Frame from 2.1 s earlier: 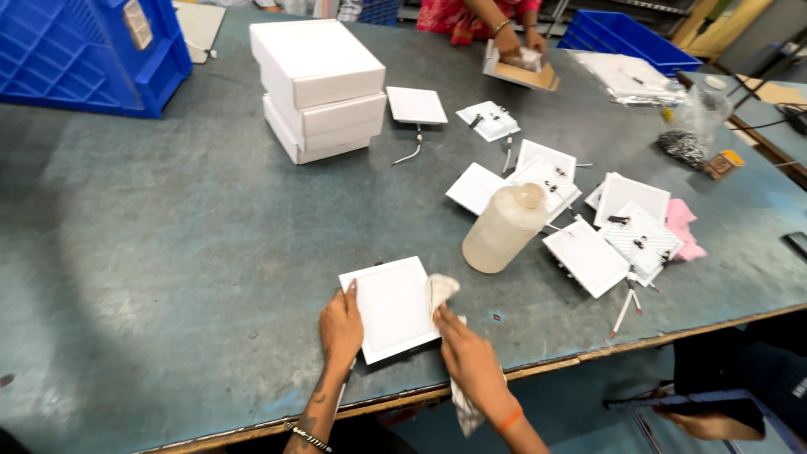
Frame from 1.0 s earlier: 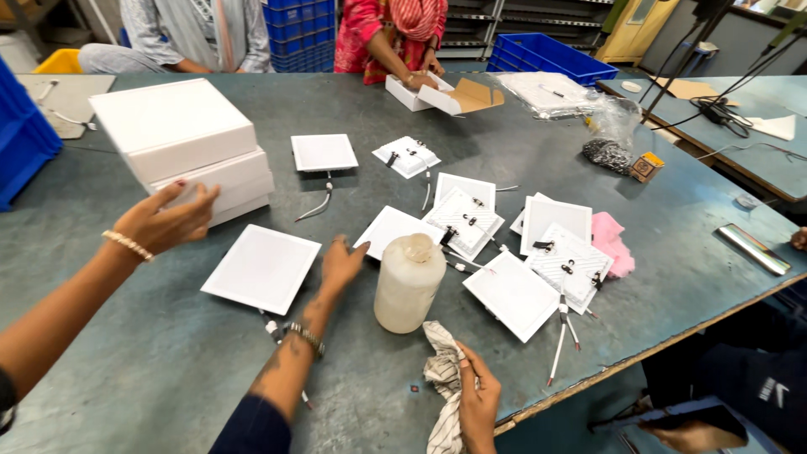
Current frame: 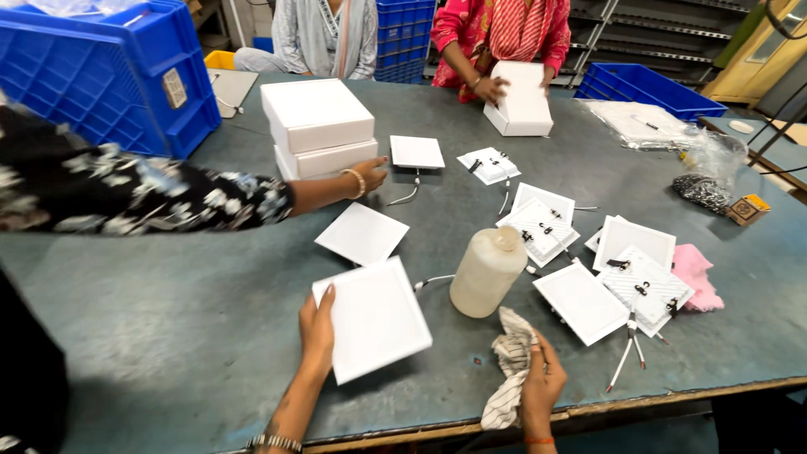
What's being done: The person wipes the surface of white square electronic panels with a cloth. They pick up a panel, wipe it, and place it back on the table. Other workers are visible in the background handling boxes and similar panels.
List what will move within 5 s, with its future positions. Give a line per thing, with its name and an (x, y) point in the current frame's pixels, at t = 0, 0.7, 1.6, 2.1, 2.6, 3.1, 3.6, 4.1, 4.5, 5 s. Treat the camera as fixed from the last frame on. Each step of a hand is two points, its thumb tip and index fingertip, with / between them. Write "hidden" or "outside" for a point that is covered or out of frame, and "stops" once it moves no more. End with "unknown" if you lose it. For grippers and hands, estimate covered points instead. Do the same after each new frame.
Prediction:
striped off-white cloth: (511, 368) (372, 350) (362, 336) (393, 341) (381, 340) (380, 335) (371, 362) (365, 358) (368, 352) (401, 362)
white square LED panel: (372, 318) (364, 369) (365, 354) (369, 361) (368, 359) (374, 357) (380, 361) (374, 359) (375, 360) (364, 362)
left hand: (332, 287)/(341, 286) (324, 344)/(337, 344) (320, 330)/(339, 339) (330, 332)/(345, 346) (324, 331)/(341, 336) (326, 330)/(343, 340) (320, 330)/(349, 354) (315, 334)/(341, 357) (317, 337)/(339, 368) (328, 337)/(338, 350)
right hand: (537, 343)/(533, 329) (337, 347)/(337, 315) (332, 341)/(325, 315) (348, 340)/(351, 308) (349, 343)/(342, 316) (347, 339)/(335, 320) (342, 376)/(331, 349) (341, 367)/(325, 340) (352, 352)/(327, 324) (366, 362)/(362, 327)

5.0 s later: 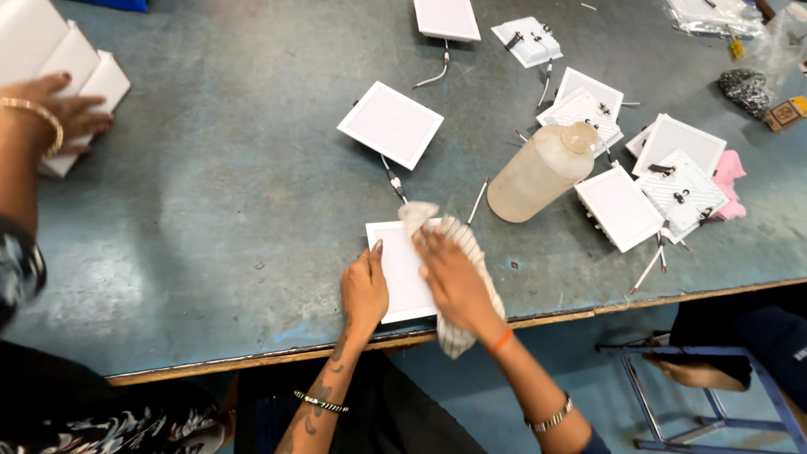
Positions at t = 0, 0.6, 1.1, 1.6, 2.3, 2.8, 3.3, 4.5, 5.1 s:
striped off-white cloth: (460, 271) (462, 275) (463, 281) (506, 296) (521, 264) (531, 275) (540, 266) (551, 241) (560, 274)
white square LED panel: (415, 270) (420, 271) (418, 270) (417, 257) (410, 120) (403, 121) stops
white square LED panel: (446, 16) (446, 16) (446, 16) (446, 16) (446, 16) (446, 16) (446, 16) outside (399, 266)
left hand: (378, 245)/(383, 256) (381, 243)/(388, 254) (388, 243)/(388, 253) (409, 236)/(402, 243) (425, 136)/(437, 113) (402, 154)/(423, 126) (419, 136)/(409, 127) outside (338, 236)/(341, 252)
right hand: (423, 270)/(416, 236) (424, 286)/(419, 252) (447, 251)/(444, 224) (527, 277)/(523, 269) (541, 242)/(540, 236) (552, 241)/(546, 235) (559, 229)/(546, 227) (565, 225)/(557, 223) (600, 247)/(588, 243)

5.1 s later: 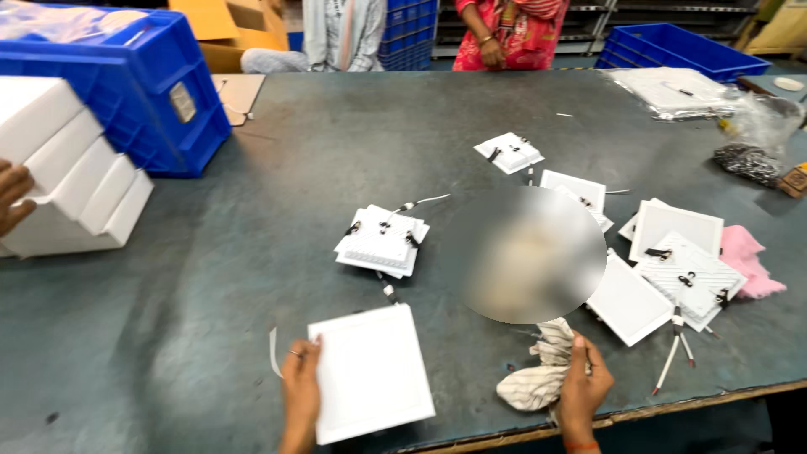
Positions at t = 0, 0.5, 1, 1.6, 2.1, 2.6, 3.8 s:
striped off-white cloth: (542, 368) (396, 384) (435, 406) (421, 414) outside (474, 399) (519, 409)
white square LED panel: (371, 371) (383, 392) (376, 391) (381, 393) (386, 399) (383, 398) (372, 326)
left hand: (315, 344)/(318, 359) (338, 347)/(356, 349) (336, 349)/(357, 377) (346, 352)/(349, 380) (343, 355)/(351, 377) (341, 356)/(348, 381) (333, 300)/(344, 309)
right hand: (575, 336)/(567, 331) (353, 414)/(352, 372) (407, 393)/(419, 355) (410, 439)/(392, 403) outside (493, 410)/(472, 377) (522, 358)/(514, 344)

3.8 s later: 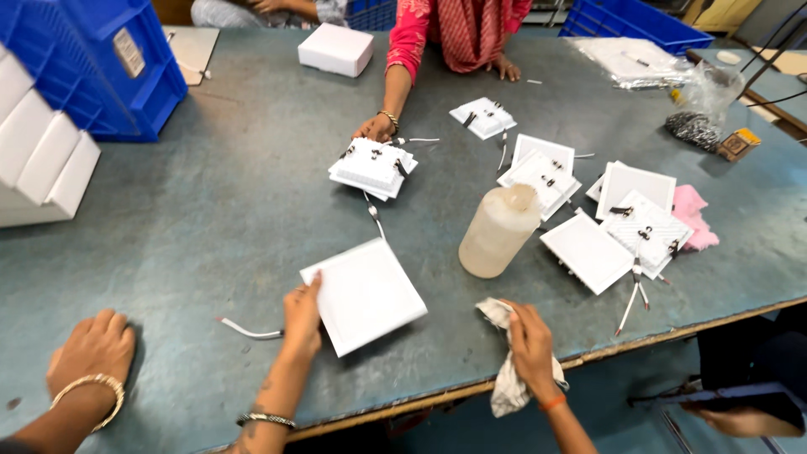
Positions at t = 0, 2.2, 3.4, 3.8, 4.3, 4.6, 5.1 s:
striped off-white cloth: (512, 359) hidden (485, 350) (476, 302) (445, 325) (442, 319) (380, 313)
white square LED panel: (363, 295) (402, 105) stops
white square LED panel: (483, 117) (475, 104) (419, 297) (421, 317) (424, 318) (423, 314) (390, 324)
left hand: (318, 274)/(330, 282) (472, 80)/(482, 60) (399, 350)/(446, 335) (367, 354)/(370, 333) (384, 301)/(378, 309) (395, 273)/(399, 270) (327, 295)/(350, 294)

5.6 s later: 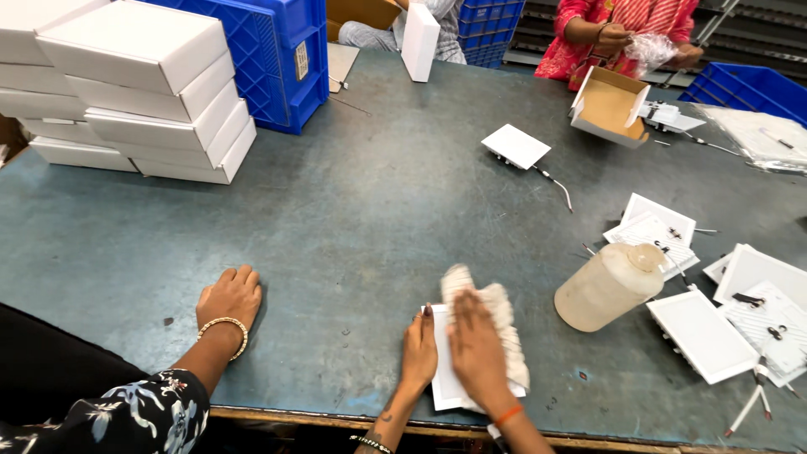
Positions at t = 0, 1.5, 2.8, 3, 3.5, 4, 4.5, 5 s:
striped off-white cloth: (492, 325) (511, 373) (461, 284) (471, 309) (469, 326) (529, 405) (577, 389) (566, 396)
white square LED panel: (469, 356) (462, 350) (458, 326) (458, 322) (444, 350) (456, 348) (452, 346) (430, 225)
left hand: (425, 308)/(438, 315) (411, 308)/(432, 332) (407, 292)/(420, 305) (416, 292)/(425, 303) (406, 309)/(421, 320) (413, 309)/(425, 323) (406, 309)/(418, 312) (389, 228)/(392, 226)
right hand: (451, 330)/(459, 296) (467, 381)/(460, 343) (420, 327)/(417, 295) (444, 340)/(442, 302) (438, 299)/(437, 279) (496, 357)/(505, 355) (611, 355)/(587, 355) (591, 354)/(581, 364)

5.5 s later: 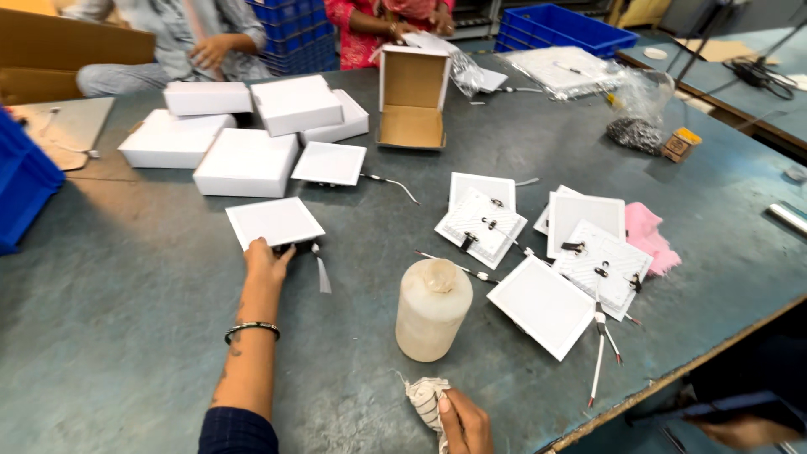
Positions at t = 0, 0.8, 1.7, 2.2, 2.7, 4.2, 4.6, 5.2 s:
striped off-white cloth: (431, 406) hidden hidden outside outside outside outside outside
white square LED panel: (275, 223) (289, 214) stops
white square LED panel: (480, 227) (485, 219) (420, 204) (236, 403) outside outside outside outside
white square LED panel: (483, 193) (486, 186) (396, 177) (216, 356) (197, 442) outside stops
left hand: (259, 238)/(261, 236) (463, 216)/(441, 205) (399, 203)/(388, 191) (213, 371)/(218, 363) outside/(130, 447) outside outside outside

